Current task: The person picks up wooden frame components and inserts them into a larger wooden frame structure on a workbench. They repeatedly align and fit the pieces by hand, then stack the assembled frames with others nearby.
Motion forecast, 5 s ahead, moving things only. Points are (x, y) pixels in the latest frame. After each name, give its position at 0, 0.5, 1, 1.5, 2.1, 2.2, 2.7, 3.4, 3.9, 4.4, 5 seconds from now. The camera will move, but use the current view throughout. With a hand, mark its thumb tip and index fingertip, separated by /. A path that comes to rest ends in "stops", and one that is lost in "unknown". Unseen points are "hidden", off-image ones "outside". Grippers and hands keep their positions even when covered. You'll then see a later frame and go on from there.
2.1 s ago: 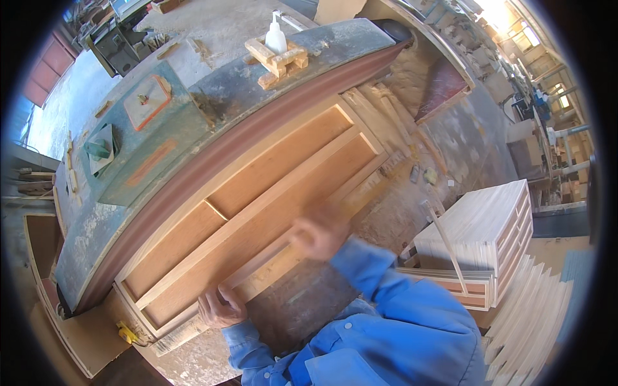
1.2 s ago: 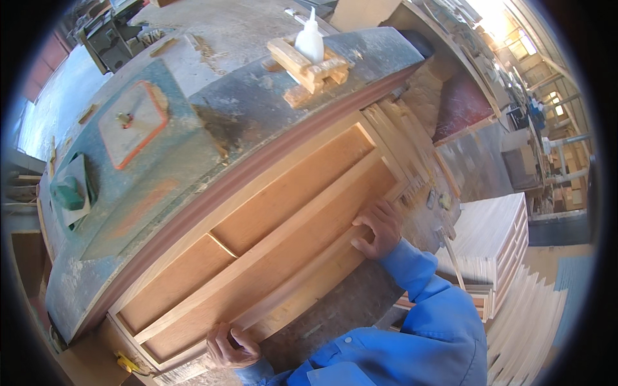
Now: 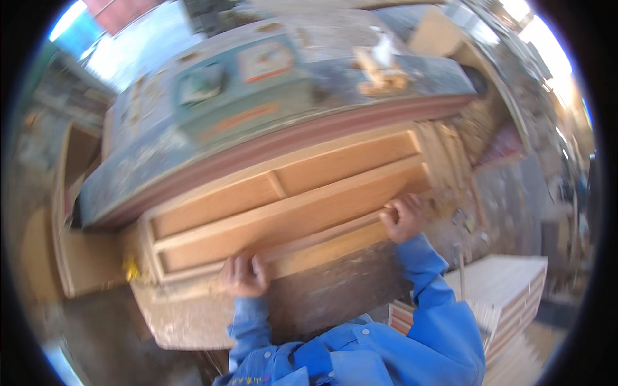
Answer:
long wooden push stick: (314, 256) (301, 253) (298, 261) (304, 270) (313, 274) (312, 269) (303, 265) (300, 256) (301, 260) (302, 257) (305, 256)
left hand: (255, 257)/(250, 256) (224, 262)/(218, 262) (204, 272)/(200, 270) (207, 275)/(201, 271) (199, 281)/(196, 274) (196, 278)/(193, 271) (192, 277)/(190, 271) (197, 271)/(195, 269) (200, 273)/(198, 271) stops
right hand: (385, 212)/(392, 207) (393, 201)/(397, 201) (404, 201)/(405, 197) (424, 201)/(422, 195) (402, 220)/(406, 215) (399, 219)/(403, 213) (390, 215)/(394, 210) (388, 206)/(392, 207) (394, 205)/(397, 205) (400, 201)/(403, 199) (395, 204)/(400, 204)

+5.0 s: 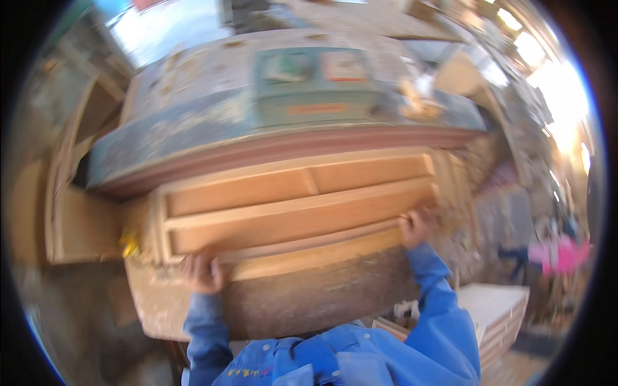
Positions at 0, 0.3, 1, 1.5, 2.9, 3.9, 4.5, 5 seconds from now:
long wooden framed panel: (314, 203) (316, 201) (317, 200) (316, 201) (314, 198) (318, 202) (337, 220) (365, 244)
long wooden push stick: (319, 256) (318, 254) (323, 252) (320, 254) (336, 247) (337, 276) stops
left hand: (215, 260)/(210, 255) (212, 259)/(206, 256) (209, 257)/(203, 255) (209, 258)/(203, 254) (250, 251)/(243, 242) (297, 245)/(296, 235) (292, 250)/(291, 232) (299, 238)/(294, 212)
right hand: (404, 217)/(408, 217) (399, 218)/(405, 219) (396, 217)/(403, 218) (396, 218)/(402, 219) (385, 225)/(393, 221) (411, 220)/(405, 220) (405, 240)/(395, 228) (419, 261)/(399, 239)

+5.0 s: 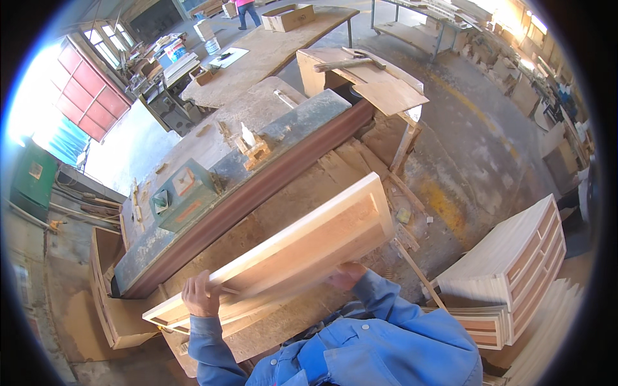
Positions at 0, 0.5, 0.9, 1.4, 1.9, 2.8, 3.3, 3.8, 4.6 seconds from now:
long wooden framed panel: (270, 272) (86, 196) (157, 267) (235, 265) (245, 252) (246, 248) (245, 248) (247, 250) (242, 255)
long wooden push stick: (278, 299) (278, 299) (278, 299) (278, 299) (278, 299) (280, 298) (280, 275) (281, 272) (253, 294)
left hand: (220, 284)/(205, 272) (76, 272)/(75, 262) (145, 307)/(147, 289) (222, 297)/(226, 290) (239, 286)/(248, 282) (261, 310)/(246, 297) (262, 300)/(249, 287) (262, 298)/(251, 283) (209, 313)/(206, 310)
right hand: (340, 265)/(320, 252) (302, 284)/(284, 274) (288, 302)/(281, 279) (314, 265)/(315, 252) (319, 243)/(320, 233) (329, 281)/(323, 260) (326, 254)/(321, 236) (324, 249)/(320, 231) (336, 228)/(334, 221)

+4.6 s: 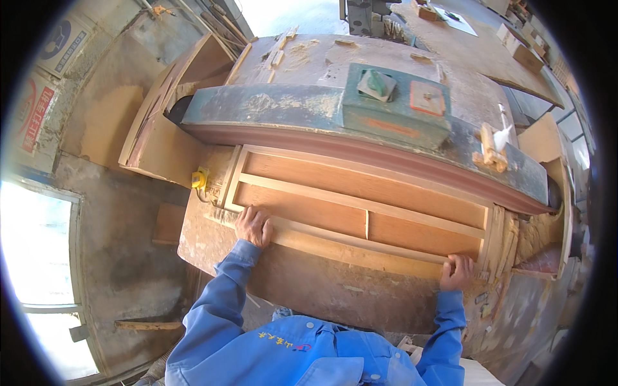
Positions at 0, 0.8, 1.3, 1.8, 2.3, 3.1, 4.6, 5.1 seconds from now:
long wooden push stick: (343, 253) (339, 253) (332, 259) (357, 269) (355, 264) (357, 251) (362, 244) (367, 245)
left hand: (269, 220)/(268, 215) (272, 222)/(270, 215) (276, 226)/(271, 216) (262, 222)/(261, 215) (260, 218)/(259, 214) (265, 213)/(263, 208) (264, 205)/(261, 200) (269, 220)/(262, 212)
right hand: (447, 265)/(452, 258) (454, 263)/(457, 258) (464, 270)/(466, 265) (442, 271)/(450, 267) (442, 268)/(449, 265) (444, 257)/(448, 258) (440, 251)/(448, 251) (473, 259)/(477, 256)

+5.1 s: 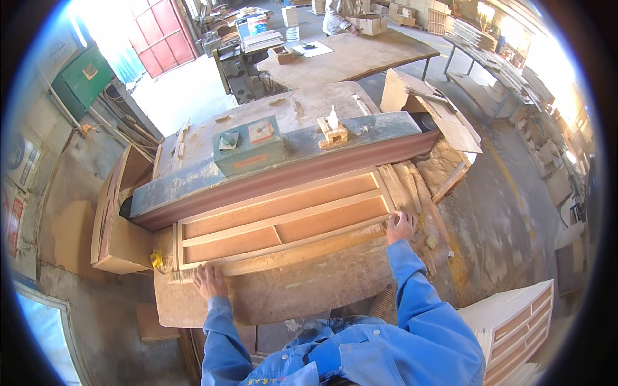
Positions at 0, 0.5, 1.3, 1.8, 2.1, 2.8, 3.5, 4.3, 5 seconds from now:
long wooden framed panel: (280, 219) (280, 219) (270, 223) (280, 226) (280, 228) (280, 247) (317, 300) (369, 295) (384, 280)
long wooden push stick: (295, 254) (213, 288) (216, 303) stops
left hand: (217, 270)/(209, 266) (215, 281)/(203, 283) (213, 268)/(202, 268) (197, 264)/(189, 262) (181, 257)/(177, 265) (142, 303)/(152, 304) (164, 255)/(164, 255) (327, 242)/(315, 224) (351, 250)/(335, 231)
right hand: (393, 216)/(396, 213) (324, 265)/(321, 264) (384, 220)/(378, 224) (386, 234)/(381, 236) (380, 237)/(379, 237) (381, 196)/(388, 196) (442, 305)/(438, 303) (412, 382)/(409, 372) (411, 368)/(395, 361)

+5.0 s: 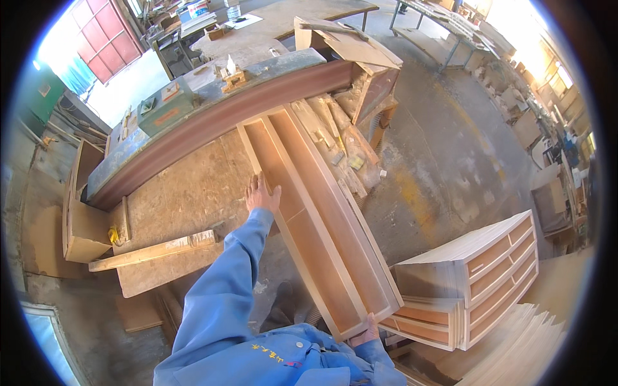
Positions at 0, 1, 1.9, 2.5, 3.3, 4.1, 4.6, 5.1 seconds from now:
long wooden framed panel: (311, 210) (306, 210) (307, 210) (318, 210) (306, 224) (312, 214) (309, 212) (305, 208)
left hand: (278, 189)/(260, 173) (267, 191)/(256, 176) (268, 191)/(256, 176) (250, 178)/(245, 172) (269, 200)/(249, 192) (276, 190)/(255, 181) (281, 188)/(258, 178) (280, 193)/(256, 183)

